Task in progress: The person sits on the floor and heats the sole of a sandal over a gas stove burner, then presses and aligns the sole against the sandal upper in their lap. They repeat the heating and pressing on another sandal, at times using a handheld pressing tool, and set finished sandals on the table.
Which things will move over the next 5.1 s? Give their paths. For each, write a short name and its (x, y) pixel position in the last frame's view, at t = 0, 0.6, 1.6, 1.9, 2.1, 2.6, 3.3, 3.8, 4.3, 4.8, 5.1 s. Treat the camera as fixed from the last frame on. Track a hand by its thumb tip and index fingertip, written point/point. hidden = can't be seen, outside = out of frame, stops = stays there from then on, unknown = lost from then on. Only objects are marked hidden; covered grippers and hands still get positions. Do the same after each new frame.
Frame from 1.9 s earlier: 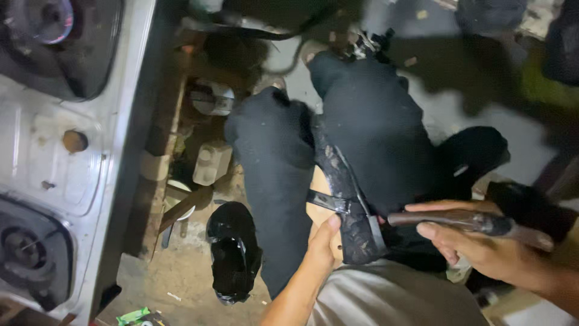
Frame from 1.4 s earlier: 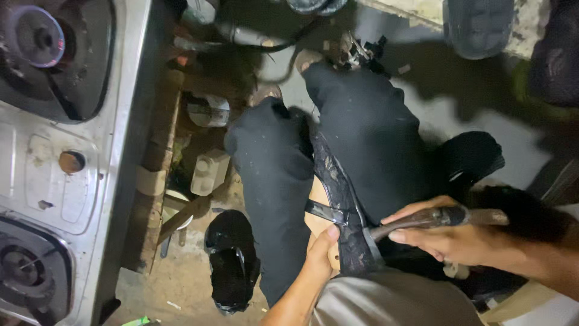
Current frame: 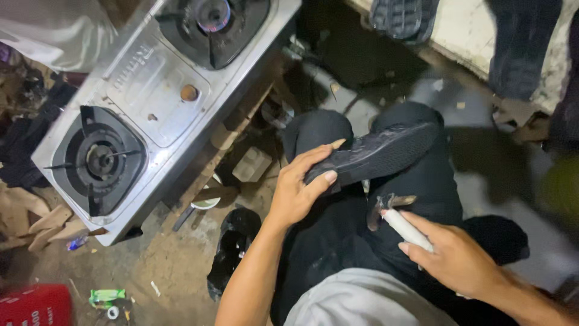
black lace strap sandal on wooden last: (371, 156) (382, 154) (384, 144) (381, 142) (382, 149) (388, 154) (387, 154) (392, 159) (387, 154) (389, 152) (375, 150)
metal hammer with white handle: (400, 222) (428, 165) (398, 178) (410, 178) (505, 219) (435, 187) (534, 229) outside (453, 192) (428, 191) (429, 188)
left hand: (333, 176)/(328, 151) (336, 148)/(337, 137) (340, 117)/(340, 132) (340, 121)/(340, 135) (340, 127)/(344, 136) (364, 182)/(363, 131) (360, 182)/(360, 132) (370, 183)/(393, 123) (367, 179)/(391, 116) (362, 184)/(392, 121) (342, 173)/(327, 122)
right hand: (404, 246)/(406, 213) (421, 215)/(435, 183) (408, 220)/(415, 188) (430, 206)/(450, 200) (450, 255)/(448, 239) (433, 223)/(443, 186) (456, 220)/(473, 220) (521, 224)/(514, 215) (447, 218)/(457, 212) (417, 217)/(428, 205) (416, 211)/(427, 192)

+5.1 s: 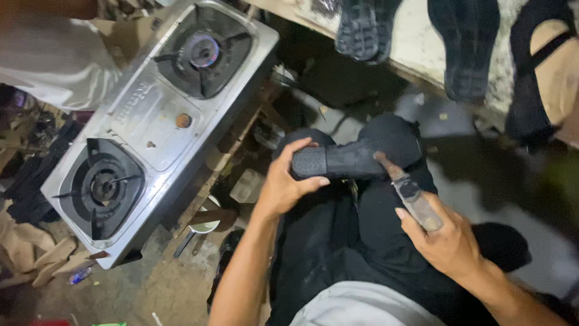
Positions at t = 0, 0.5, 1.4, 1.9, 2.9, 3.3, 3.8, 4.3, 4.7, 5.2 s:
black lace strap sandal on wooden last: (355, 160) (356, 152) (361, 166) (357, 167) (357, 154) (362, 183) (368, 199) (372, 232) (370, 242) (369, 246)
metal hammer with white handle: (409, 192) (354, 182) (522, 275) (413, 184) (570, 214) hidden hidden hidden hidden hidden
left hand: (327, 183)/(309, 138) (326, 179)/(310, 142) (326, 197)/(312, 157) (320, 196)/(308, 153) (347, 192)/(334, 131) (356, 218)/(358, 164) (357, 227)/(384, 186) (329, 231)/(332, 189) (329, 239)/(324, 208) (332, 240)/(324, 215)
right hand: (399, 215)/(407, 196) (361, 212)/(365, 197) (452, 255)/(423, 227) (402, 220)/(416, 207) (511, 236)/(537, 229) (509, 229)/(554, 212) (447, 241)/(490, 188) (404, 267)/(398, 232) (412, 274)/(396, 241) (393, 277)/(401, 237)

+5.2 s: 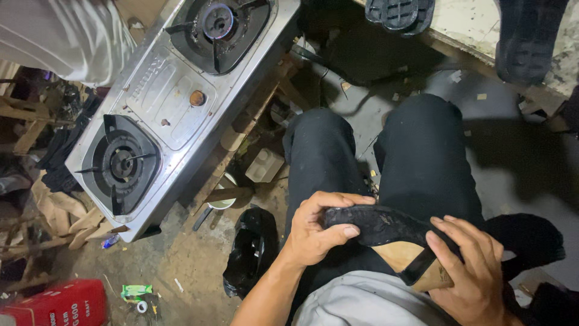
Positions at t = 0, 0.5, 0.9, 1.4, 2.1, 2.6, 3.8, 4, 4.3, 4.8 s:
black lace strap sandal on wooden last: (394, 239) (390, 213) (358, 224) (363, 235) (365, 228) (363, 234) (360, 222) (370, 205) (403, 193) (405, 192)
metal hammer with white handle: hidden hidden hidden (510, 261) (484, 240) (478, 202) hidden hidden hidden hidden
left hand: (354, 231)/(346, 205) (344, 174)/(351, 147) (365, 160)/(380, 161) (387, 168)/(396, 181) (388, 173)/(396, 189) (390, 166)/(396, 182) (328, 138)/(352, 144) (333, 138)/(352, 142) (345, 142)/(351, 136) (348, 143)/(354, 136)
right hand: (416, 271)/(430, 232) (416, 268)/(431, 214) (559, 204)/outside (506, 246)/(528, 190) (446, 213)/(422, 201) (436, 185)/(414, 176) (436, 288)/(446, 246) (392, 279)/(397, 234) (451, 216)/(434, 179) (450, 215)/(432, 185)

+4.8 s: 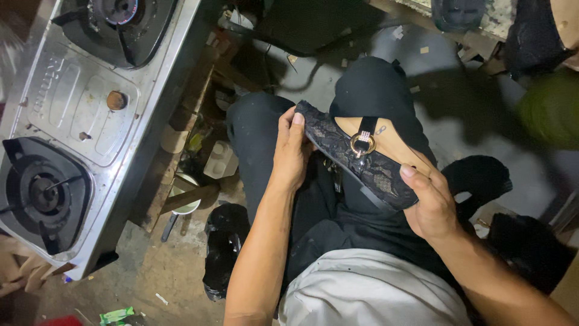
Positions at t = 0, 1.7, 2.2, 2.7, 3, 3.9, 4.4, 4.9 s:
black lace strap sandal on wooden last: hidden hidden hidden hidden outside (335, 154) (334, 158) (328, 167)
left hand: (298, 115)/(304, 107) (306, 124)/(304, 119) (311, 121)/(309, 116) (303, 119)/(300, 116) (310, 121)/(287, 85) (309, 129)/(340, 127) (317, 132)/(344, 139) (314, 133)/(346, 134)

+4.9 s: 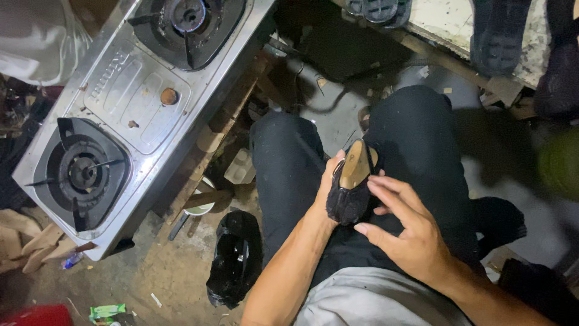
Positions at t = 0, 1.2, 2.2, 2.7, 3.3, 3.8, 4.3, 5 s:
black lace strap sandal on wooden last: (351, 183) (364, 177) (389, 92) outside outside outside (306, 61) (359, 202)
left hand: (339, 152)/(369, 156) (338, 159)/(339, 138) (276, 151)/(255, 121) (250, 130)/(240, 117) (252, 122)/(243, 111) (259, 122)/(249, 110) (261, 121)/(250, 107) (350, 197)/(324, 152)
right hand: (361, 229)/(368, 183) (396, 215)/(389, 186) (407, 110)/(404, 94) outside outside outside unknown

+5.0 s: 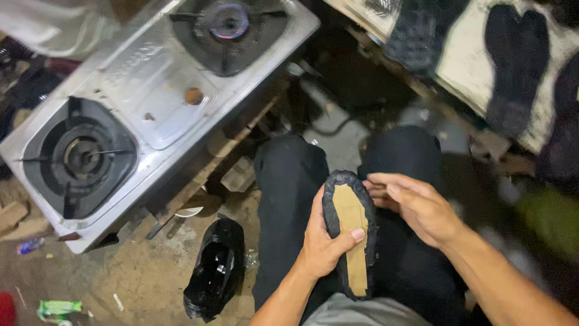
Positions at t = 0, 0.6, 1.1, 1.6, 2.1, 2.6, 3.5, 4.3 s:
black lace strap sandal on wooden last: (351, 231) (357, 250) (354, 247) (402, 244) (366, 235) stops
black rubber sole: (418, 34) (418, 34) (418, 34) outside (327, 144) (298, 132) (228, 7) (212, 10)
left hand: (358, 230)/(336, 182) (361, 251)/(362, 206) (359, 224)/(365, 205) (409, 267)/(417, 220) (306, 152)/(306, 118) (291, 139)/(293, 118) (225, 47)/(204, 19) (183, 47)/(169, 34)
right hand: (390, 190)/(369, 183) (381, 226)/(368, 216) (393, 201)/(382, 194) (397, 61)/(406, 26) (402, 128)/(390, 113) (310, 149)/(300, 122) (256, 9)/outside (254, 8)/outside

